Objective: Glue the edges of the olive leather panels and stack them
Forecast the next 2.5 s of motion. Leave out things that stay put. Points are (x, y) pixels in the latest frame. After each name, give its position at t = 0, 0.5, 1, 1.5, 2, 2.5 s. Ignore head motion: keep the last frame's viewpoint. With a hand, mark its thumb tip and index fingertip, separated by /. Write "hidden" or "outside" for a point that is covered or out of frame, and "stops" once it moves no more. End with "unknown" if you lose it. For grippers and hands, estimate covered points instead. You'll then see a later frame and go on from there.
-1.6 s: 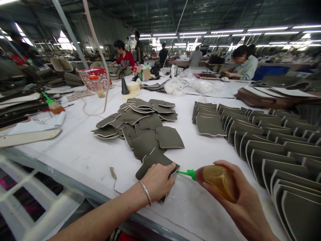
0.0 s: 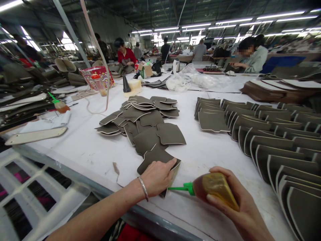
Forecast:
glue bottle with green nozzle: (213, 189) (212, 196) (215, 190) (218, 184) (218, 184) (214, 191)
right hand: (207, 189)/(212, 173) (208, 196)/(213, 178) (211, 187)/(215, 171) (214, 185)/(219, 170) (214, 182)/(220, 168) (213, 190)/(215, 174)

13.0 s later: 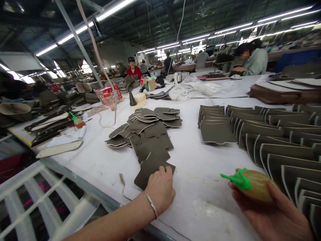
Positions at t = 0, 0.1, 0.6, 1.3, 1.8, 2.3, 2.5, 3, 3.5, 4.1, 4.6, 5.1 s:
glue bottle with green nozzle: (253, 185) (255, 186) (238, 179) (202, 179) (204, 177) (205, 181) (205, 178) (205, 183) (202, 197) (201, 201) (202, 197) (205, 190)
left hand: (168, 187)/(168, 177) (169, 187)/(169, 177) (164, 176)/(173, 169) (162, 179)/(174, 172) (165, 179)/(175, 171) (166, 180)/(175, 172) (166, 179)/(174, 172) (166, 179)/(175, 172) (165, 178)/(175, 172) stops
right hand: (264, 181)/(252, 173) (264, 182)/(254, 174) (244, 175)/(237, 166) (195, 179)/(207, 164) (197, 178)/(207, 164) (198, 181)/(207, 168) (199, 179)/(208, 166) (199, 182)/(208, 170) (196, 194)/(203, 178) (196, 199)/(202, 183) (197, 198)/(204, 181) (199, 189)/(207, 175)

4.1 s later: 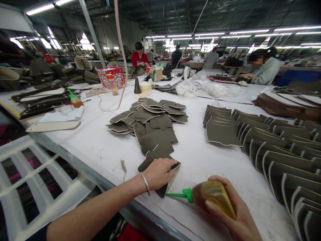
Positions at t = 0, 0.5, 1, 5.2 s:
glue bottle with green nozzle: (211, 197) (213, 194) (215, 188) hidden
olive leather panel: (159, 170) (159, 170) (159, 169) (225, 136)
olive leather panel: (156, 141) (156, 141) (156, 141) (157, 164)
left hand: (171, 170)/(180, 165) (172, 170)/(179, 165) (172, 169)/(180, 166) (172, 179)/(172, 167)
right hand: (208, 196)/(212, 181) (209, 195)/(215, 179) (211, 186)/(217, 173) unknown

